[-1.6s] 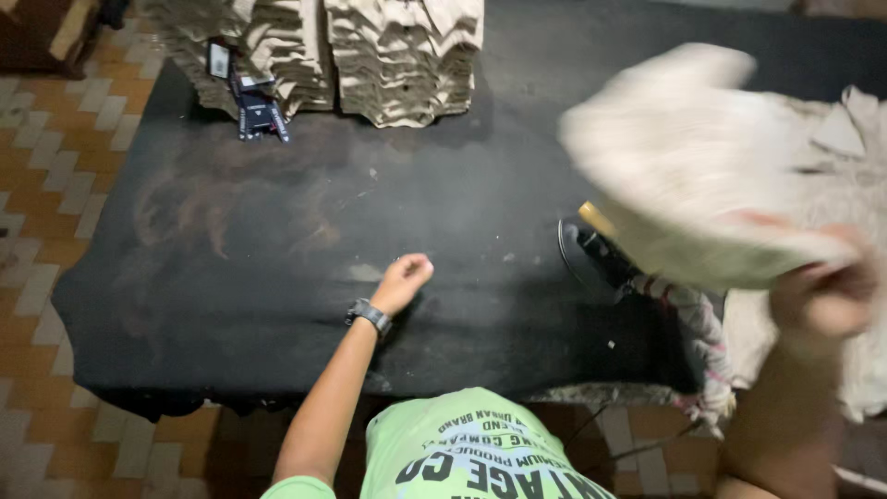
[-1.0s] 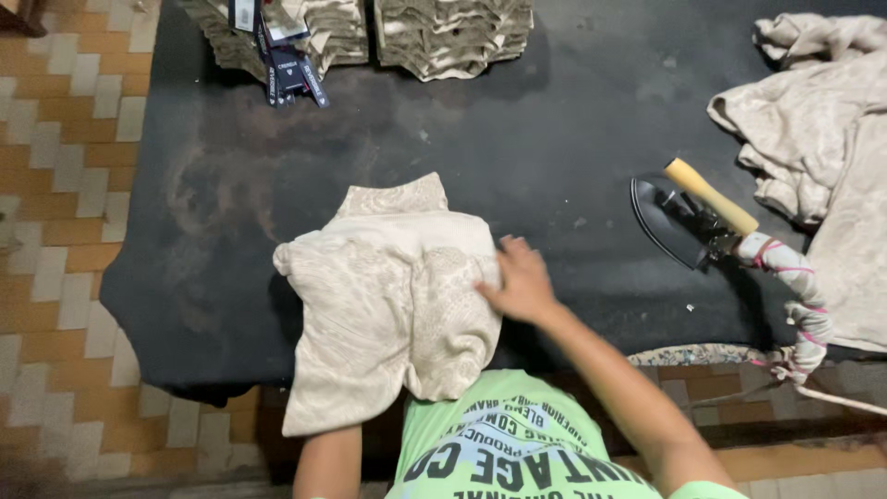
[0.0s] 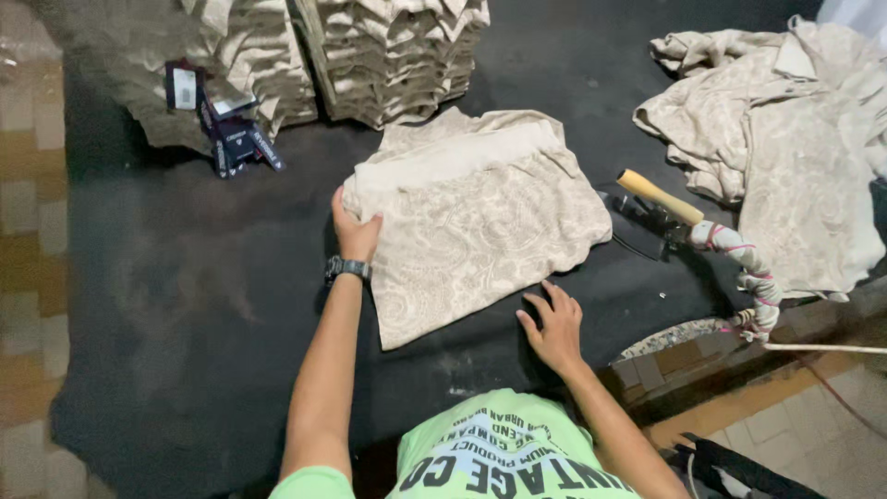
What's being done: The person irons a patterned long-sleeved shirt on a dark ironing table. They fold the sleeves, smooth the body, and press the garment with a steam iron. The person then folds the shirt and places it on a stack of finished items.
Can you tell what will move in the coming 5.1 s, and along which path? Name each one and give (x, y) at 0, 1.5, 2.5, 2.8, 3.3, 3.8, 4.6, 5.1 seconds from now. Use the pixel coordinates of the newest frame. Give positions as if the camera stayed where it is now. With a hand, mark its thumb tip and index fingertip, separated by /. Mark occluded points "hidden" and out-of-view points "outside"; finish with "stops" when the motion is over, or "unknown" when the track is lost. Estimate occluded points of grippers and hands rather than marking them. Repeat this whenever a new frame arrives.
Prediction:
beige paisley long-sleeved shirt: (471, 222) (453, 274) (446, 276) (458, 266) (454, 265) (459, 258) (451, 276) (453, 282)
left hand: (373, 209)/(332, 184) (322, 418)/(324, 416) (249, 265)/(246, 259) (345, 217)/(334, 213) (372, 158)/(364, 164) (459, 233)/(442, 226) (295, 281)/(273, 272) (296, 271)/(276, 256)
right hand: (519, 314)/(529, 293) (614, 310)/(609, 323) (544, 297)/(550, 288) (499, 211)/(501, 203) (443, 136)/(448, 134) (494, 161)/(500, 158) (542, 170)/(538, 166) (521, 255)/(517, 229)

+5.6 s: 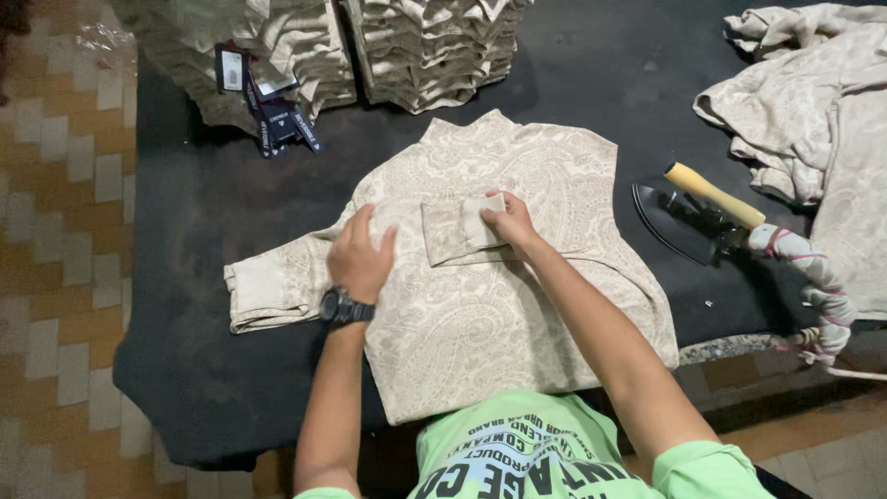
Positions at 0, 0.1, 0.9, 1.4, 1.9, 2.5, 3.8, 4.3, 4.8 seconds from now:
beige paisley long-sleeved shirt: (499, 270) (497, 268) (513, 260) (502, 263) (497, 262) (504, 255) (500, 253) (509, 248) (507, 248)
black steam iron with wooden handle: (690, 216) (690, 216) (690, 216) (690, 216) (690, 216) (690, 216) (690, 216) (690, 216) (671, 201)
left hand: (393, 231)/(368, 205) (344, 278)/(308, 252) (417, 215)/(417, 200) (363, 189)/(358, 190) (347, 198)/(343, 196) (382, 314)/(392, 297) (558, 224)/(539, 201) (544, 242)/(541, 206) (388, 213)/(377, 206)
right hand: (482, 199)/(481, 195) (483, 205)/(488, 188) (643, 220)/(593, 207) (555, 227)/(563, 211) (608, 205)/(605, 206) (604, 206)/(617, 206) (596, 216)/(605, 210) (561, 239)/(557, 223) (680, 198)/(696, 189)

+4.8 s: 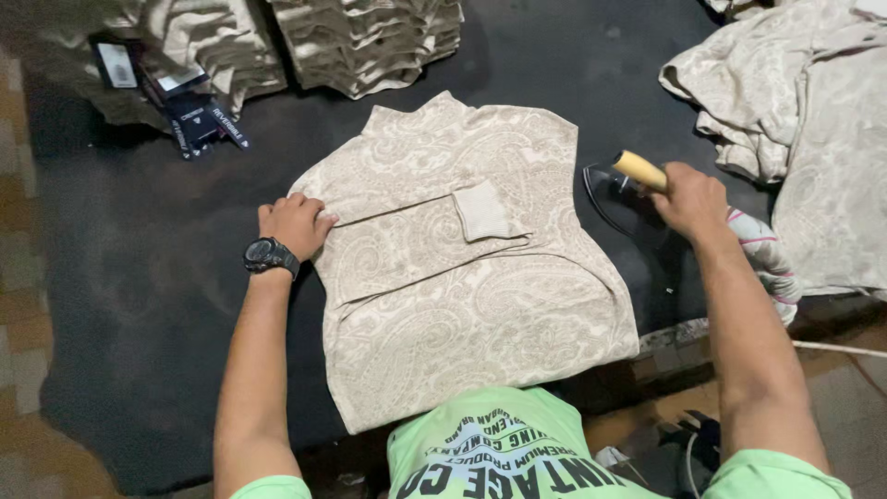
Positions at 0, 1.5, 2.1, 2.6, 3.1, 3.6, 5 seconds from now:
beige paisley long-sleeved shirt: (457, 256) (432, 274) (432, 274) (448, 249) (555, 224) hidden hidden
black steam iron with wooden handle: (635, 198) (367, 245) (633, 163) (708, 145) stops
left hand: (330, 220)/(318, 212) (283, 304)/(259, 290) (303, 344)/(278, 328) (365, 215)/(330, 181) (577, 310)/(582, 274) (698, 348)/(714, 317) outside
right hand: (645, 195)/(662, 185) (386, 241)/(392, 224) (631, 158)/(657, 133) (615, 336)/(633, 331) (620, 363)/(628, 365) outside unknown

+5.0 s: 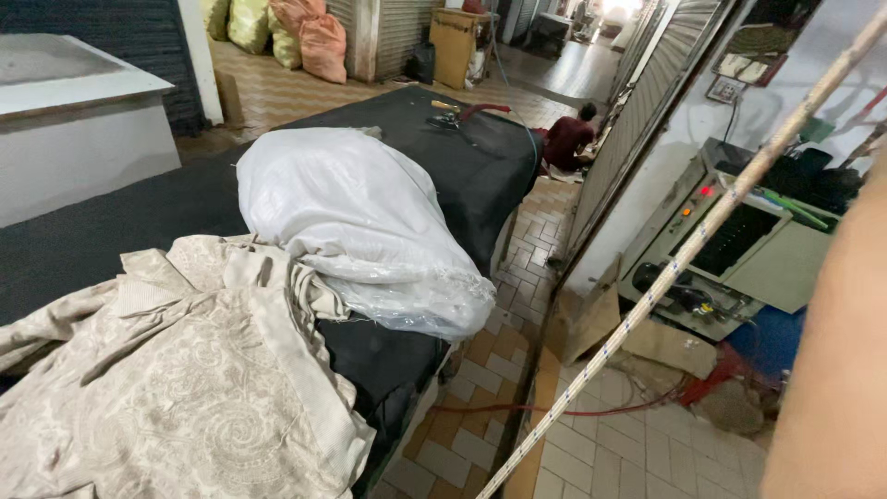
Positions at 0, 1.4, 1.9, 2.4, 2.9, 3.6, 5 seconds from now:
left hand: (451, 484)/(445, 490) outside outside outside outside outside outside

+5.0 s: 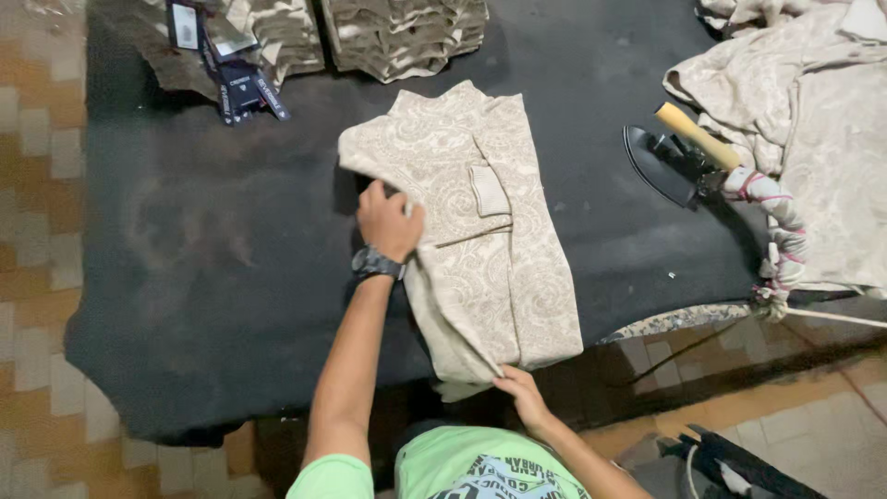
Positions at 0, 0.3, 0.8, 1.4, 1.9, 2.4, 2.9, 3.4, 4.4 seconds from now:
beige paisley long-sleeved shirt: (471, 236) (474, 218) (476, 203) (491, 194) (488, 207) (496, 229) (517, 292) (496, 277) (517, 268)
left hand: (417, 209)/(405, 205) (466, 199)/(441, 182) (467, 180)/(436, 152) (451, 169)/(428, 144) (433, 163)/(407, 140) (459, 370)/(447, 371) (454, 395)/(451, 394) (464, 391)/(450, 385) (489, 369)/(473, 367)
right hand: (496, 382)/(486, 376) (526, 382)/(524, 375) (494, 185)/(500, 170) (473, 165)/(482, 143) (483, 156)/(491, 129) (549, 353)/(554, 332) (526, 381)/(531, 374) (567, 351)/(568, 353) (561, 369)/(564, 366)

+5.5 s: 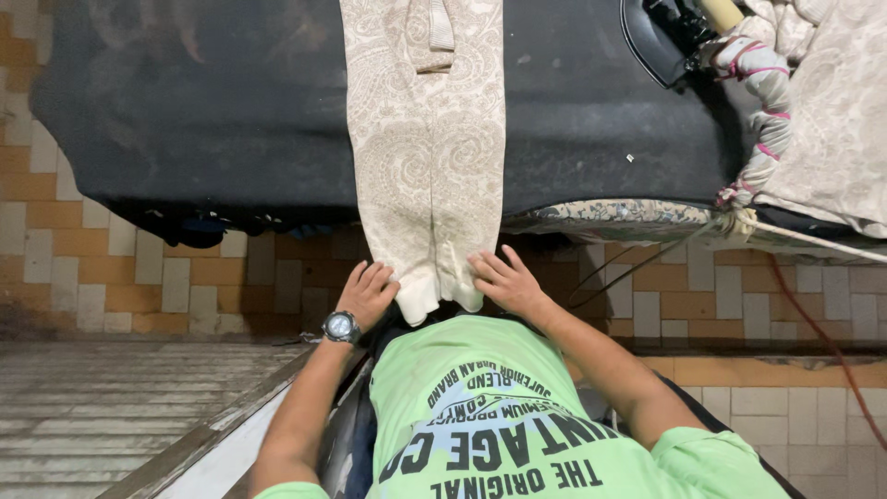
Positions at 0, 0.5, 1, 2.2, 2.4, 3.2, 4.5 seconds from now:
beige paisley long-sleeved shirt: (427, 118) (424, 96) (424, 71) outside outside (430, 46) (429, 34)
left hand: (387, 294)/(395, 285) (376, 210)/(367, 213) (366, 216)/(363, 210) outside (358, 6)/(348, 12) (368, 108)/(367, 121) (341, 4)/(333, 8)
right hand: (488, 283)/(481, 278) (489, 223)/(499, 219) (505, 225)/(509, 217) outside outside (519, 87)/(522, 88) outside

